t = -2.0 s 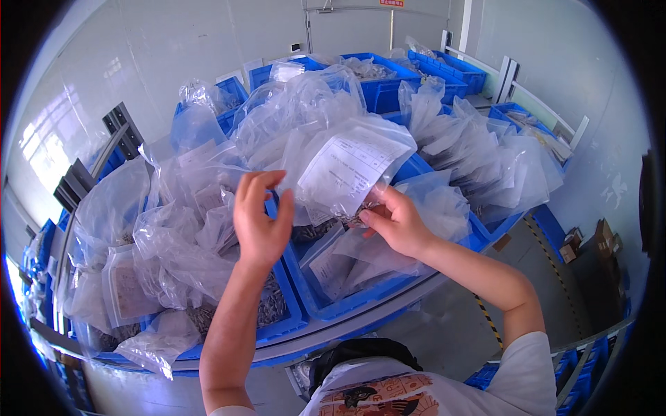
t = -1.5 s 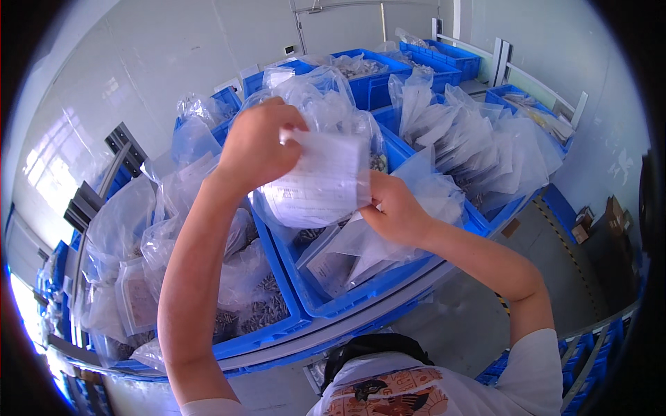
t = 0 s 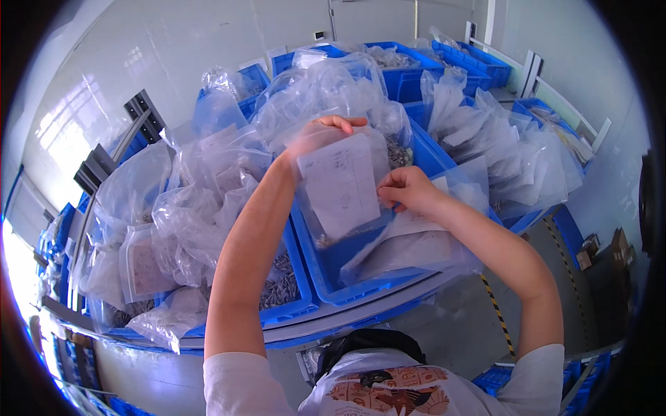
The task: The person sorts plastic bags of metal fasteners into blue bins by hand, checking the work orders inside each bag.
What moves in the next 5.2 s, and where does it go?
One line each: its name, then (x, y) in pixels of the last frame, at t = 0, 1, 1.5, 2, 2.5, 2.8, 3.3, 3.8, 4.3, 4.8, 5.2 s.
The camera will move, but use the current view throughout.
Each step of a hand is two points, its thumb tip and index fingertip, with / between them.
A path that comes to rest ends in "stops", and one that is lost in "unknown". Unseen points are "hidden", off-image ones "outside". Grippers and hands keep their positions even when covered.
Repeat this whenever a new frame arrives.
clear bag with white work order and a few small fasteners: (339, 187) (338, 172) (322, 165) stops
small zip bag with printed form and fasteners: (359, 262) (364, 247) (365, 197) (353, 195) (368, 162) (374, 177) (376, 179) (379, 181) (377, 191) (349, 201) (353, 201)
left hand: (348, 131)/(351, 136) (332, 183)/(339, 165) (348, 201)/(343, 199) (328, 171)/(335, 170) (364, 215)/(361, 200) (348, 210)/(352, 198) (360, 200)/(362, 194) (350, 208)/(351, 196) (355, 218)/(356, 196) (327, 194)/(321, 169) (351, 222)/(345, 194)
right hand: (382, 197)/(378, 194) (375, 244)/(362, 230) (372, 192)/(373, 194) (375, 235)/(363, 226) (377, 211)/(365, 199) (379, 203)/(370, 186) (388, 185)/(380, 169) (387, 186)/(379, 170) (384, 188)/(374, 178) (386, 178)/(378, 171) (397, 185)/(386, 172)

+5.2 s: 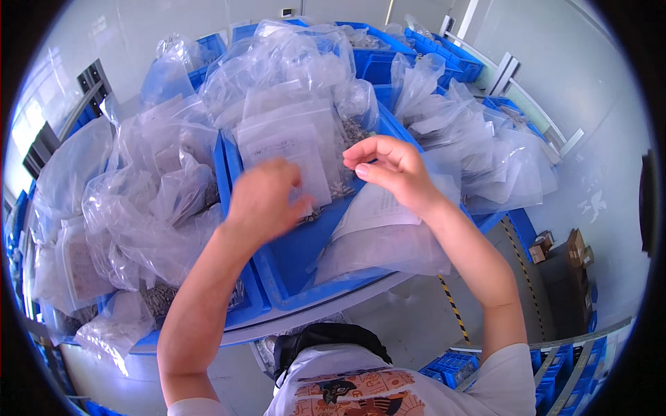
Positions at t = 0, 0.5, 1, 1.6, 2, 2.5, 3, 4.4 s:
large clear bag with work order and long metal pins: (383, 229) (353, 202) (309, 173) (284, 150) (274, 150) (286, 145) (287, 142) (290, 137)
left hand: (302, 211)/(296, 179) (330, 204)/(337, 203) (252, 140)/(277, 152) (232, 134)/(267, 127) (220, 134)/(256, 129) (209, 133)/(243, 125) (206, 131)/(240, 123) (233, 133)/(246, 136)
right hand: (360, 172)/(347, 156) (435, 200)/(456, 130) (358, 209)/(345, 163) (373, 246)/(364, 231) (333, 188)/(328, 171) (357, 191)/(358, 191) (360, 180)/(358, 186) (377, 230)/(350, 210)

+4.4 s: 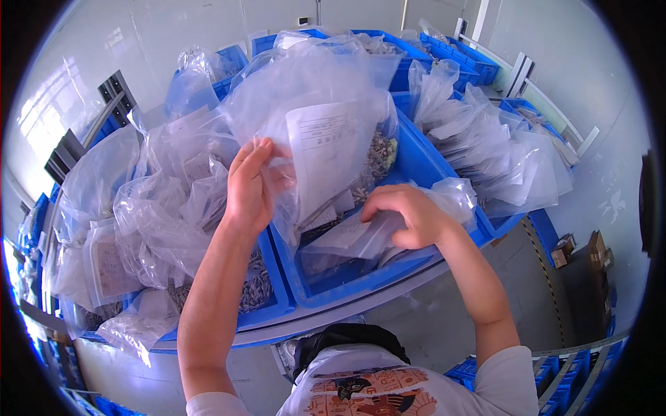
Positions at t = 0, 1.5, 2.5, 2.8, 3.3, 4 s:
large clear bag with work order and long metal pins: (317, 146) (308, 130) stops
zip bag with pinkish printed form: (349, 239) (328, 142) (330, 159) (318, 193) (321, 193) (297, 164)
clear bag with small green-logo label: (394, 234) (394, 234) (394, 234) (394, 234) (394, 234) (332, 212)
left hand: (264, 142)/(276, 145) (291, 149)/(299, 143) (299, 167)/(310, 153) (253, 175)/(240, 152) (327, 239)/(326, 211) (323, 176)/(341, 186)
right hand: (399, 232)/(374, 213) (348, 75)/(349, 76) (353, 94)/(350, 95) (332, 143)/(333, 145) (369, 168)/(358, 152) (389, 188)/(386, 163)

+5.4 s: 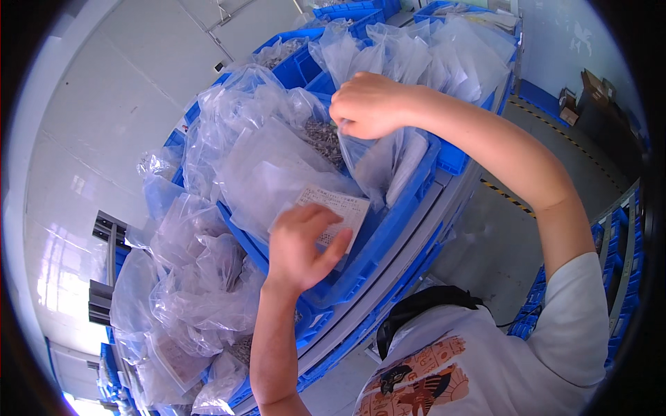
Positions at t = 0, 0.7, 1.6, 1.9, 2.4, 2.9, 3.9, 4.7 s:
clear bag with small green-logo label: (317, 213) (321, 214) (317, 235) (317, 235) (317, 235) (317, 235) (317, 235) hidden
clear bag with folded papers and shiny nuts: (373, 166) (357, 153) (260, 146) (257, 147) (251, 156) (329, 113) (367, 144) (353, 151)
left hand: (346, 237)/(336, 228) (337, 232)/(328, 222) (286, 192)/(283, 181) (278, 194)/(278, 183) (232, 201)/(256, 191) (334, 224)/(321, 190) (353, 215)/(334, 195) (333, 215)/(320, 191)
right hand: (352, 126)/(355, 125) (382, 139)/(369, 118) (270, 100)/(256, 76) (272, 94)/(261, 82) (269, 111)/(284, 100) (314, 85)/(272, 124) (316, 103)/(307, 163) (331, 63)/(294, 113)

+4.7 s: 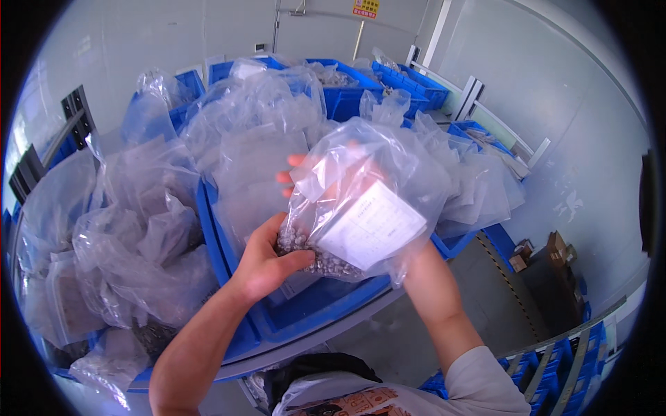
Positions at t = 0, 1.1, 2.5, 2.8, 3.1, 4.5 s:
clear bag with folded papers and shiny nuts: (362, 213) (310, 253) (309, 285) stops
zip bag with work order and green tag: (399, 253) (399, 253) (341, 163) (310, 168) (317, 183) (288, 241)
left hand: (313, 258)/(310, 229) (258, 244)/(253, 226) (190, 202)/(288, 174) (278, 210)/(257, 179) (278, 211)/(260, 183) (268, 281)/(247, 203)
right hand: (402, 134)/(338, 150) (298, 211)/(291, 168) (400, 114)/(398, 91) (388, 165)/(387, 149) (378, 189)/(370, 170) (298, 261)/(256, 217)

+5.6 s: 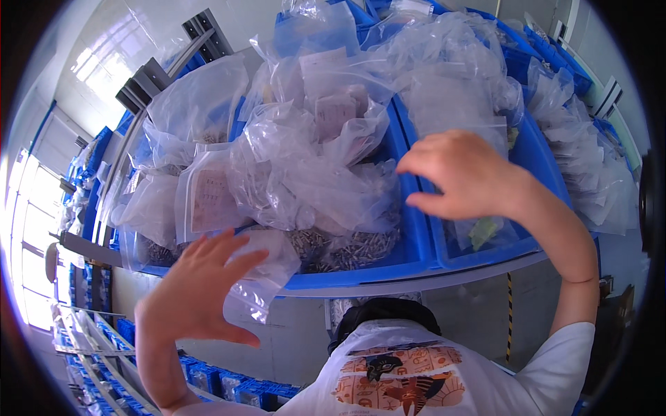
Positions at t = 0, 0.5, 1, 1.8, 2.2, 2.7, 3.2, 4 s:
small glossy bag with folded white papers: (262, 270) (245, 228) (253, 224) (260, 237) (256, 241) (252, 237) (250, 235) (257, 242)
large clear bag of metal screws: (359, 224) (344, 230) (348, 234) (360, 220) (354, 217) (333, 184) (344, 182) (356, 186)
large crumpled clear bag of small dark fasteners: (289, 187) (284, 173) (284, 178) (275, 175) (262, 196) (262, 196) (262, 196) (285, 200)
left hand: (257, 330)/(267, 254) (210, 220)/(221, 200) (223, 207)/(219, 191) (283, 205)/(257, 143) (269, 255)/(242, 241) (258, 222)/(217, 227) (247, 208)/(194, 181) (252, 216)/(207, 183)
right hand: (419, 194)/(414, 175) (363, 214)/(340, 179) (353, 224)/(338, 181) (335, 200)/(340, 170) (358, 169)/(359, 161) (325, 107)/(325, 98) (368, 119)/(367, 90) (361, 229)/(369, 229)

